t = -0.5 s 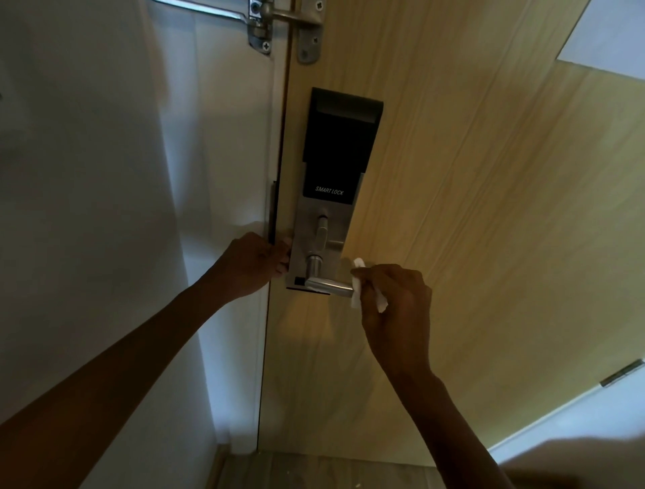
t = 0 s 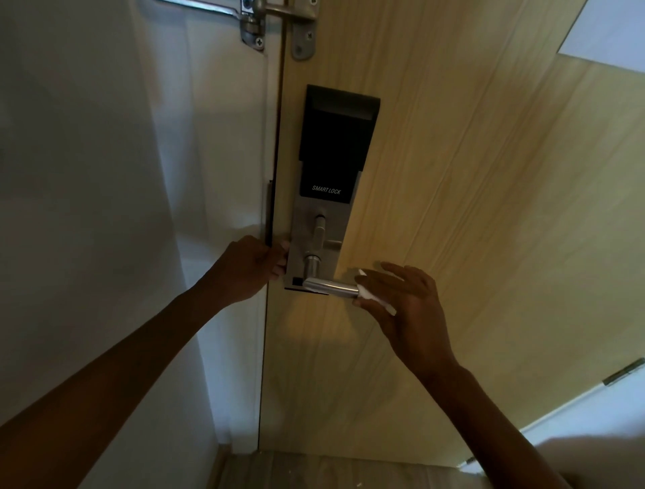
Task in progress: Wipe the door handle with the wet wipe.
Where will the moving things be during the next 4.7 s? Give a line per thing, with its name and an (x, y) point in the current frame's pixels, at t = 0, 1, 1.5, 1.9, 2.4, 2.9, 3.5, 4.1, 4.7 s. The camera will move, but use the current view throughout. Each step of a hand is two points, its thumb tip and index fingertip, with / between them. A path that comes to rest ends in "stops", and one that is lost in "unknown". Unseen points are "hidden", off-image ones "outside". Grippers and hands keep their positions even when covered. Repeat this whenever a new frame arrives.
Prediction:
white wet wipe: (372, 294) (340, 300) (300, 281) (315, 278) (336, 298) (337, 298) (329, 291) (315, 285) (372, 295)
left hand: (290, 244)/(292, 266) (272, 234)/(289, 254) (270, 235)/(288, 257) (270, 237)/(285, 258) (271, 239)/(286, 259) (272, 245)/(286, 261) (276, 251)/(285, 264) (264, 233)/(284, 263) (251, 231)/(287, 268)
right hand: (363, 297)/(364, 273) (322, 309)/(319, 289) (314, 290)/(299, 282) (319, 288)/(318, 291) (348, 295)/(337, 290) (351, 306)/(350, 281) (326, 297)/(331, 276) (318, 286)/(321, 267) (369, 294)/(377, 277)

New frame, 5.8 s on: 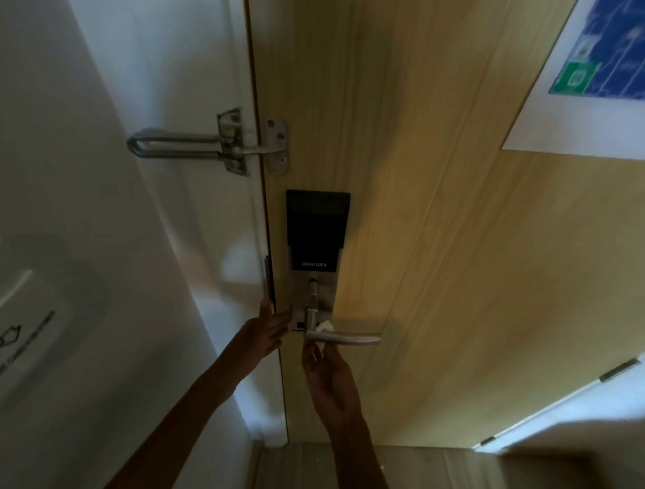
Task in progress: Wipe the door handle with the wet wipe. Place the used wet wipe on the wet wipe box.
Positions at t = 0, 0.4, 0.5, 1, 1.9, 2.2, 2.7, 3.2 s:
white wet wipe: hidden hidden (394, 325) (388, 349) (448, 370) (565, 475) outside outside
left hand: (268, 302)/(292, 316) (267, 302)/(290, 314) (267, 301)/(291, 314) (268, 301)/(291, 314) (322, 365)/(334, 378) (483, 418)/(487, 449) outside outside

